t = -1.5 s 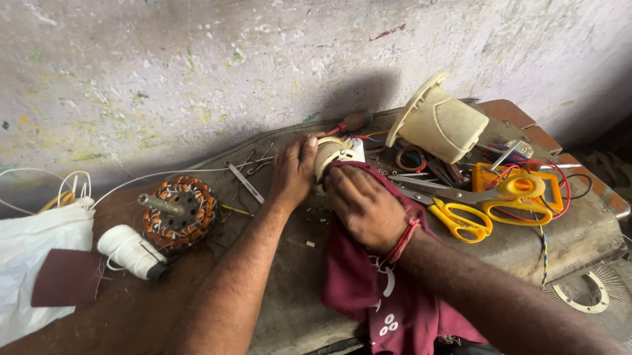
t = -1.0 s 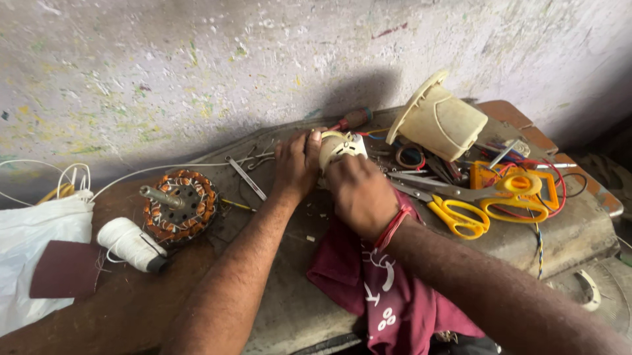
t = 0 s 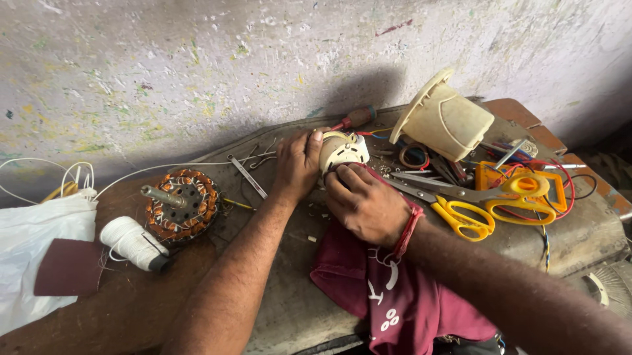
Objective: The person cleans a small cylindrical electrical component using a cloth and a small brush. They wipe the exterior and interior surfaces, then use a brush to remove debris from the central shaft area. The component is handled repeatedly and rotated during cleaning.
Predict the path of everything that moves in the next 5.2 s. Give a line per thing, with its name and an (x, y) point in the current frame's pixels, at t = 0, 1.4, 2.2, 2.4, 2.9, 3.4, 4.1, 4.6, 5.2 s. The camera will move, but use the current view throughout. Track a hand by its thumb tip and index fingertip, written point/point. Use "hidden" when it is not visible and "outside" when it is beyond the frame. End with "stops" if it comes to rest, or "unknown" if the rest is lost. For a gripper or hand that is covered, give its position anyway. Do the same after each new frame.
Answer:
maroon printed cloth: (385, 281) (408, 257) (376, 285) (374, 285) (376, 281) (378, 284) (386, 267) (373, 279) (384, 265)
right hand: (338, 212)/(329, 191) (335, 208)/(330, 169) (348, 205)/(347, 194) (334, 202)/(336, 196) (355, 200)/(353, 194) (327, 184)/(336, 184) (390, 173)/(396, 168) (355, 185)/(359, 172) (359, 155)/(368, 150)

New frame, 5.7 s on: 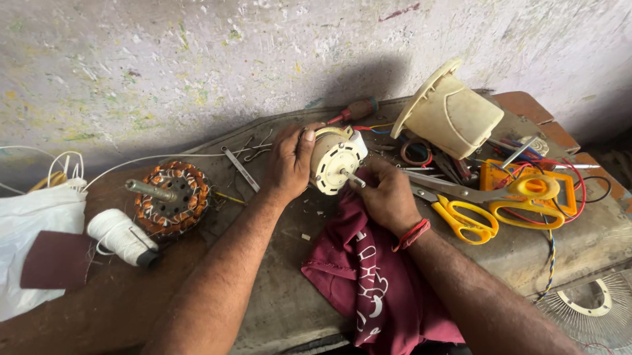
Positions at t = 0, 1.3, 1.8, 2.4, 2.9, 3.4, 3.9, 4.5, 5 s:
maroon printed cloth: (370, 276) (378, 270) (378, 268) (378, 266) (372, 274) (371, 264) (375, 266) (372, 263) (376, 269)
right hand: (354, 182)/(359, 173) (358, 160)/(371, 159) (360, 162)/(354, 147) (357, 155)/(362, 150) (360, 178)/(369, 170) (361, 159)/(362, 153) (352, 163)/(345, 152) (346, 155)/(339, 145) (358, 164)/(370, 159)

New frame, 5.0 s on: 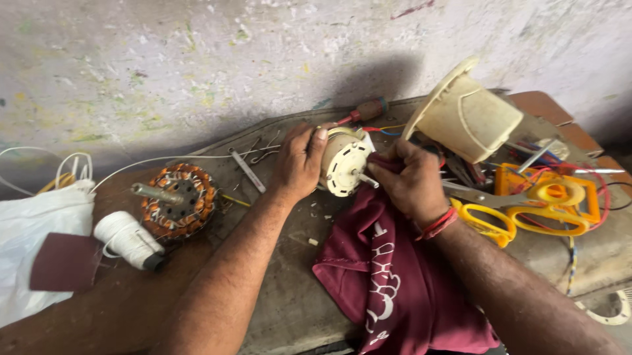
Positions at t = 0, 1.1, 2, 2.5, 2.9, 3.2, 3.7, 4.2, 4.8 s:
cream cylindrical fan motor: (345, 163) (340, 164) (341, 190) (341, 190) (338, 183) (350, 181) (337, 179) (328, 179) (332, 175)
maroon printed cloth: (385, 276) (383, 277) (413, 286) (304, 302) (318, 302) (321, 294) (318, 291) (312, 284) (324, 298)
left hand: (323, 131)/(334, 128) (322, 133)/(334, 128) (301, 175)/(290, 146) (222, 223)/(208, 195) (333, 203)/(323, 171) (346, 176)/(341, 171) (325, 192)/(325, 175) (306, 193)/(307, 181) (339, 192)/(338, 170)
right hand: (369, 168)/(381, 164) (367, 159)/(375, 155) (460, 202)/(455, 195) (377, 145)/(366, 124) (345, 147)/(329, 148) stops

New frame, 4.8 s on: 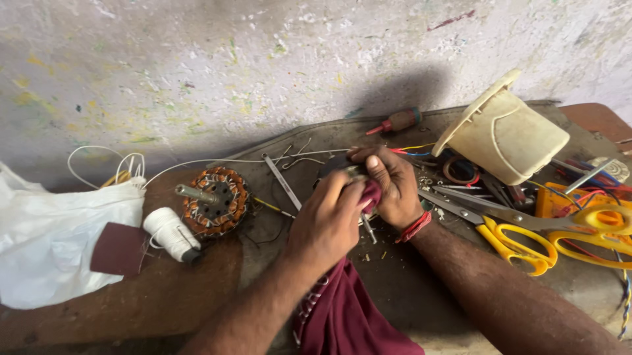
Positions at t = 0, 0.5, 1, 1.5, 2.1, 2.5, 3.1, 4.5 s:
maroon printed cloth: (341, 306) (346, 312) (349, 309) (351, 316) (340, 309) stops
left hand: (362, 205)/(362, 183) (346, 203)/(345, 179) (342, 213)/(328, 192) (365, 200)/(367, 187) (350, 205)/(344, 199) (344, 221)/(327, 195) (351, 211)/(346, 178) (360, 210)/(346, 180)

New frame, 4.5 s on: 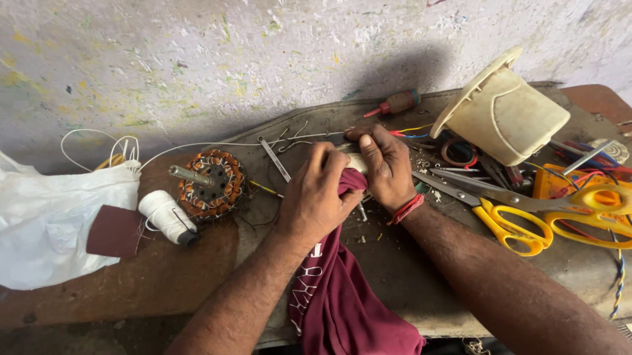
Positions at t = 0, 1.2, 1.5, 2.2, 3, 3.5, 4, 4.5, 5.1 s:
cream cylindrical fan motor: (353, 171) (358, 172) (358, 172) (357, 173) (364, 175) (351, 181) (351, 181) (352, 168) (373, 135)
maroon printed cloth: (336, 286) (338, 286) (338, 284) (335, 290) (340, 292) (318, 273) (384, 278) (376, 271) (374, 253)
left hand: (358, 191)/(344, 161) (348, 203)/(349, 164) (348, 206)/(350, 167) (347, 185)/(348, 170) (354, 201)/(357, 172) (265, 142)/(274, 163) (355, 287)/(376, 191) (357, 170)/(334, 124) (393, 116)/(360, 107)
right hand: (365, 136)/(354, 136) (367, 137)/(356, 136) (368, 136)/(358, 134) (367, 138)/(356, 136) (370, 138)/(359, 136) (380, 140)/(374, 125) (408, 209)/(421, 205) (392, 190)/(403, 168) (395, 160)/(396, 139)

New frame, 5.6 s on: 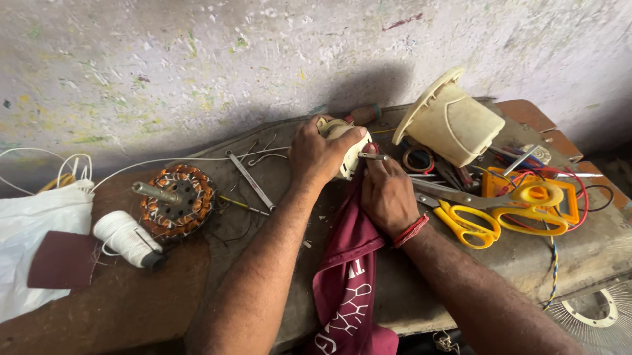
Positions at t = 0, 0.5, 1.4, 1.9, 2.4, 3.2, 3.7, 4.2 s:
maroon printed cloth: (349, 261) (341, 272) (428, 301) hidden hidden (399, 285) stops
right hand: (369, 173)/(367, 145) (360, 187)/(355, 159) (431, 262)/(425, 270) (516, 296)/(524, 293) unknown

